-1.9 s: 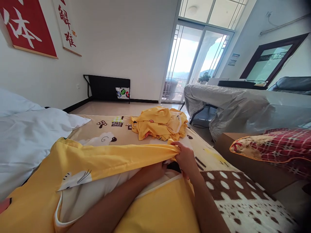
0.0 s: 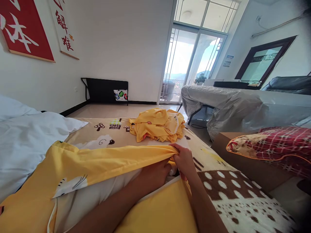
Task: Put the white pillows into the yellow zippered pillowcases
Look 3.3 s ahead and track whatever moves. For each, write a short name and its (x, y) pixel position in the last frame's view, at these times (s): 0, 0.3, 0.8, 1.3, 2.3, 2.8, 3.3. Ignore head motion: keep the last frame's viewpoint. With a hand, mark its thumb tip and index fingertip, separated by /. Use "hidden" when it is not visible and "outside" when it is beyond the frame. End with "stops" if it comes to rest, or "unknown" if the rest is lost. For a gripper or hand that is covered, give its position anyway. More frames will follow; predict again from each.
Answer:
left hand: (170, 171)/(173, 172) (167, 170)/(172, 163) (168, 170)/(171, 167) (167, 170)/(173, 161) (165, 172)/(170, 165) (166, 170)/(171, 164) (167, 169)/(173, 165)
right hand: (175, 156)/(166, 147) (175, 156)/(167, 148) (176, 158)/(165, 148) (174, 158)/(166, 152) (174, 159)/(169, 158) (169, 158)/(166, 159) (172, 157)/(166, 154)

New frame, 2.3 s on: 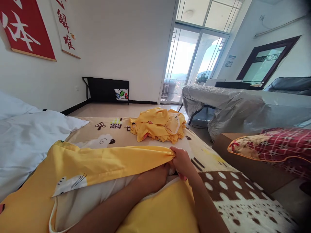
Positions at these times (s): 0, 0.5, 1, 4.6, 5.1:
yellow zippered pillowcase: (103, 164) (104, 164) (104, 164) (115, 168) (115, 174)
white pillow: (91, 195) (91, 196) (91, 195) (93, 198) (86, 210)
left hand: (166, 172)/(171, 165) (167, 170)/(172, 164) (168, 169)/(174, 165) (185, 179)/(183, 172) outside/(199, 211)
right hand: (175, 159)/(170, 158) (170, 158)/(167, 159) (173, 157)/(167, 154) (176, 145)/(175, 146) (189, 140)/(188, 145)

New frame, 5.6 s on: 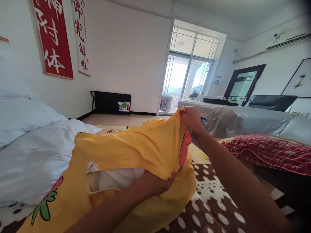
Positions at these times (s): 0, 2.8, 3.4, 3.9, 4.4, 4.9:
yellow zippered pillowcase: (124, 152) (120, 141) (124, 151) (162, 156) (162, 161) (154, 153)
white pillow: (117, 179) (124, 177) (127, 175) hidden hidden hidden
left hand: (174, 175)/(178, 168) (59, 119)/(54, 120) (132, 127)/(137, 108) (207, 108)/(194, 118) (189, 110)/(188, 110) (192, 91)/(180, 100)
right hand: (182, 112)/(180, 115) (206, 103)/(210, 107) (190, 104)/(190, 112) (202, 119)/(195, 118) (190, 125)/(187, 130) (176, 146)/(172, 140)

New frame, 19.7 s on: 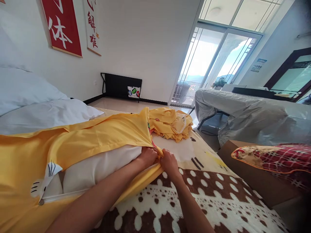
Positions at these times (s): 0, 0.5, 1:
left hand: (159, 158)/(157, 157) (155, 167)/(158, 167) unknown
right hand: (163, 157)/(161, 157) (159, 153)/(160, 155) (161, 151)/(163, 151)

